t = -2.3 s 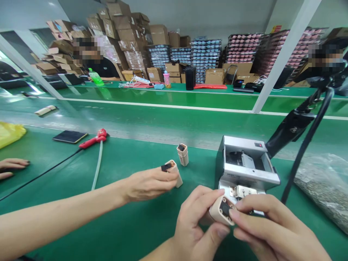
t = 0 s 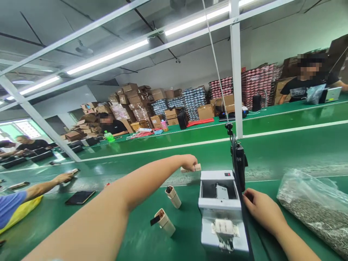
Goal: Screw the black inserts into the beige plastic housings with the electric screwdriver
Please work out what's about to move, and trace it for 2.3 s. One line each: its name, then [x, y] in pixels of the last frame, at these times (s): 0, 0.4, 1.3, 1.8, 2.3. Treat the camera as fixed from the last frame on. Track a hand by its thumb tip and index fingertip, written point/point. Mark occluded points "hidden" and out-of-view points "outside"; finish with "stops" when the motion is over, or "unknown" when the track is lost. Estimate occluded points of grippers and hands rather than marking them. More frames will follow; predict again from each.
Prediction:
beige plastic housing with black insert: [190, 168] [195, 178] stops
beige plastic housing with black insert: [165, 223] [165, 223] [169, 219] [179, 237] [186, 245]
left hand: [198, 171]/[196, 167] [198, 168]/[198, 164] [170, 224]/[165, 207] [180, 246]/[183, 233] outside/[191, 250]
right hand: [243, 195]/[247, 201] [244, 195]/[247, 199] outside outside outside

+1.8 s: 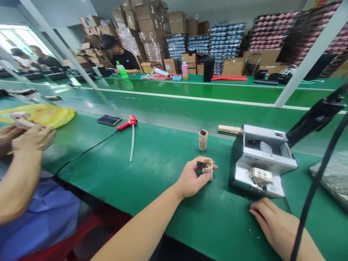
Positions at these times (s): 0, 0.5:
beige plastic housing with black insert: [207, 167] [213, 174]
left hand: [212, 173]/[213, 166] [216, 183]/[221, 178]
right hand: [255, 210]/[252, 211] [264, 235]/[255, 237]

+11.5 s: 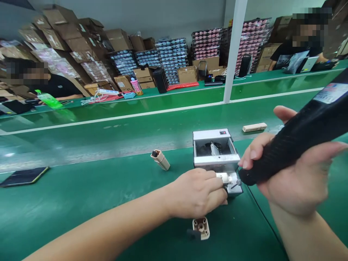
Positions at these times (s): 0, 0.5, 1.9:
black electric screwdriver: [296, 138] [297, 141] [225, 154]
left hand: [228, 200]/[218, 196] [191, 148]/[198, 138] [164, 169]/[148, 155]
right hand: outside/[269, 107] [325, 142]/[245, 128] [254, 147]/[216, 142]

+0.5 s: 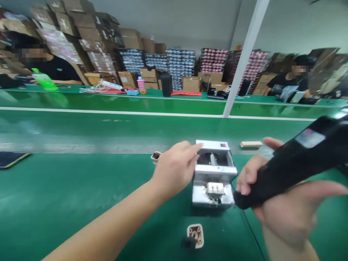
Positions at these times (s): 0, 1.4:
black electric screwdriver: [291, 163] [231, 166]
left hand: [195, 155]/[202, 147] [164, 172]/[150, 157]
right hand: [310, 166]/[249, 146] [260, 163]/[222, 154]

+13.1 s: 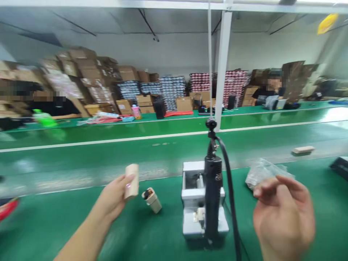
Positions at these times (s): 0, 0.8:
beige plastic housing with black insert: [132, 181] [173, 167]
left hand: [143, 171]/[139, 177] [158, 164]/[155, 161]
right hand: [285, 189]/[278, 181] [225, 187]/[221, 182]

